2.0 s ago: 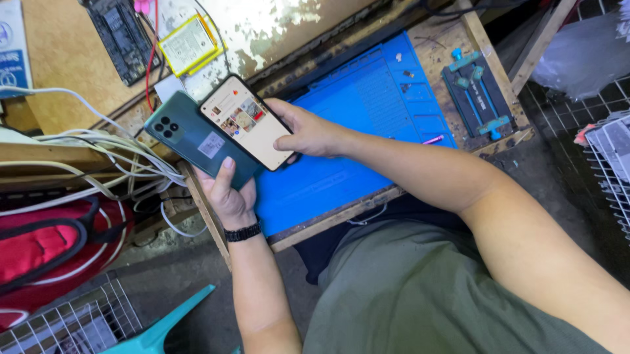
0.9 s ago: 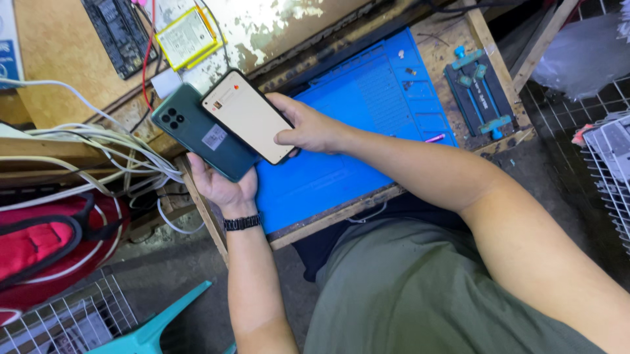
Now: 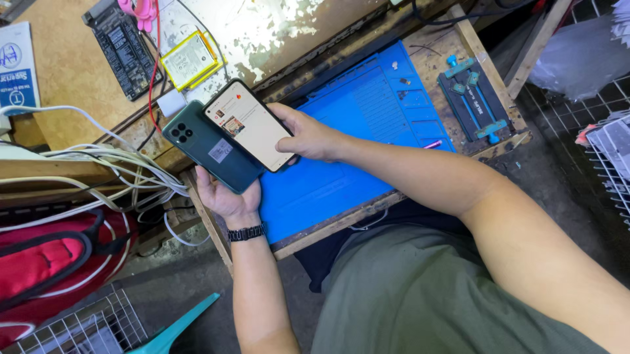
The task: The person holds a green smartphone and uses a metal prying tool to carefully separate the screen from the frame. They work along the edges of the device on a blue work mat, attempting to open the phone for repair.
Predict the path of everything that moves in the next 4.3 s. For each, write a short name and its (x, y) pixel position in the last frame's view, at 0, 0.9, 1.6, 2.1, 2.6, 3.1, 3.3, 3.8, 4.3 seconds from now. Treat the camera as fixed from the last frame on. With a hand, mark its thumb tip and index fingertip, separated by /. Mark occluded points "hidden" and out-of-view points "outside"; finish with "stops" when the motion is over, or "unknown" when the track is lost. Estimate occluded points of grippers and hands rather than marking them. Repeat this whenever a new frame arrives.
right hand: (279, 149)/(257, 113) (273, 149)/(257, 118) (274, 148)/(257, 117) (272, 148)/(257, 113) (271, 139)/(262, 114) (265, 127)/(265, 122) (264, 124)/(265, 122) stops

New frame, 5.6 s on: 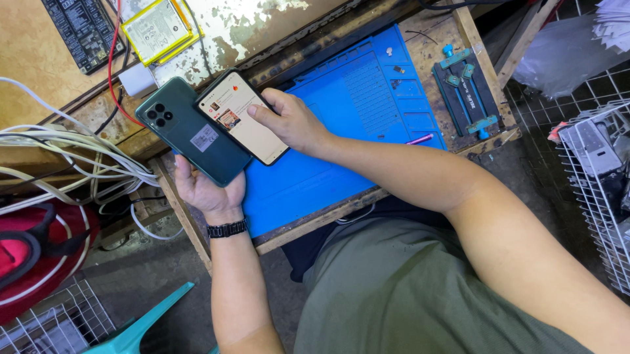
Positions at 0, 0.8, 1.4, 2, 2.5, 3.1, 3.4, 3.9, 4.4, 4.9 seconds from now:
right hand: (250, 108)/(255, 115) (239, 114)/(253, 108) (239, 111)/(254, 110) (243, 110)/(256, 111) (252, 123)/(247, 102) (259, 117)/(252, 95) (263, 121)/(252, 95) (263, 130)/(246, 97) stops

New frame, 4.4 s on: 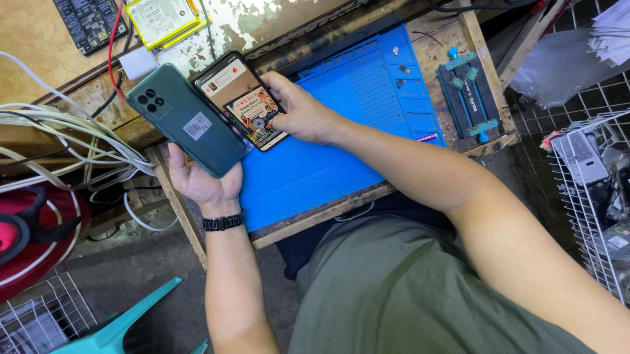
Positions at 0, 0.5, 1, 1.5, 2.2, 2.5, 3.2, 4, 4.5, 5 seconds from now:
right hand: (268, 123)/(249, 88) (268, 126)/(247, 88) (278, 125)/(246, 88) (274, 128)/(245, 87) (265, 115)/(246, 87) (257, 126)/(251, 83) (276, 145)/(250, 77) (274, 145)/(252, 76) (273, 144)/(257, 76) (265, 132)/(250, 81)

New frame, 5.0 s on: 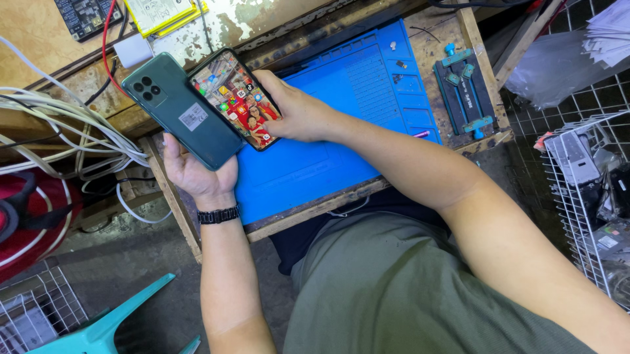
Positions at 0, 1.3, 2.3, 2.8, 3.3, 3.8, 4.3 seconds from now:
green smartphone: (182, 112) (195, 111) (196, 112) (200, 108) (216, 110) (211, 113) (208, 112)
black smartphone with lit screen: (236, 99) (255, 101) (256, 104) (244, 78) (248, 68) (240, 74) (235, 74)
left hand: (163, 137)/(178, 108) (177, 135)/(193, 106) (175, 134)/(195, 106) (183, 129)/(201, 98) (255, 132)/(226, 97) (253, 134)/(220, 101) (249, 134)/(215, 103)
right hand: (264, 126)/(249, 74) (260, 84)/(261, 73) (275, 106)/(250, 70) (272, 77)/(259, 52) (277, 60)/(265, 42) (270, 103)/(251, 45) (277, 129)/(251, 36)

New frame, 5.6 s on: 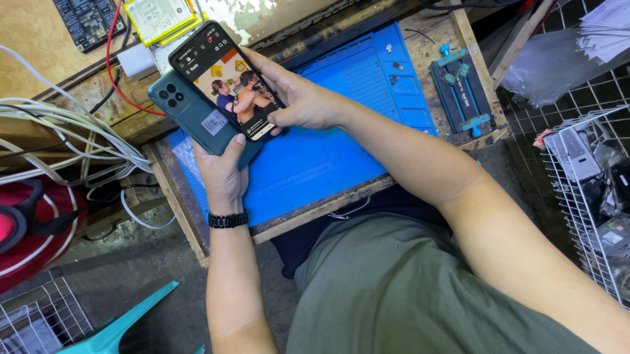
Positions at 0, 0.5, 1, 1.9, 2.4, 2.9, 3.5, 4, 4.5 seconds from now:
green smartphone: (204, 118) (199, 118) (207, 116) (196, 117) (198, 117) (198, 117) (189, 116) (191, 121) (192, 121)
black smartphone with lit screen: (227, 82) (228, 79) (232, 75) (230, 74) (229, 74) (230, 73) (227, 79) (223, 85) (219, 63)
left hand: (244, 135)/(210, 107) (231, 137)/(204, 109) (181, 136)/(210, 102) (170, 136)/(192, 103) (171, 134)/(194, 104) (172, 135)/(194, 106) (163, 137)/(188, 103) (166, 141)/(189, 104) (165, 141)/(194, 104)
right hand: (272, 123)/(243, 47) (270, 117)/(239, 62) (264, 110)/(242, 64) (263, 113)/(242, 65) (262, 111)/(242, 69) (264, 111)/(245, 68) (261, 116)/(244, 74) (261, 123)/(238, 75) (257, 104)/(238, 46)

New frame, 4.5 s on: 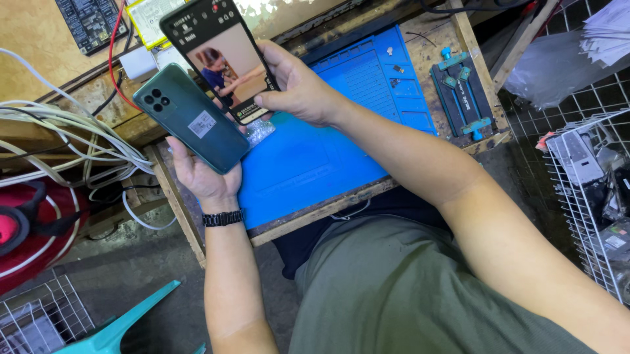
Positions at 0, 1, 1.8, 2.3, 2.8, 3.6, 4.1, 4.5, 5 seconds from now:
green smartphone: (192, 119) (190, 115) (189, 117) (192, 115) (198, 110) (292, 91) (254, 89) (236, 81) (198, 81)
black smartphone with lit screen: (219, 61) hidden outside outside outside stops
bubble wrap pouch: (256, 132) (256, 132) (256, 132) (256, 132) (256, 132) (256, 132) (256, 132) (192, 138) (178, 144)
left hand: (164, 139)/(194, 102) (162, 137)/(194, 97) (161, 138)/(190, 98) (162, 136)/(195, 97) (168, 130)/(206, 91) (260, 99)/(304, 76) (217, 107)/(276, 75) (198, 100)/(246, 63) (162, 106)/(212, 65)

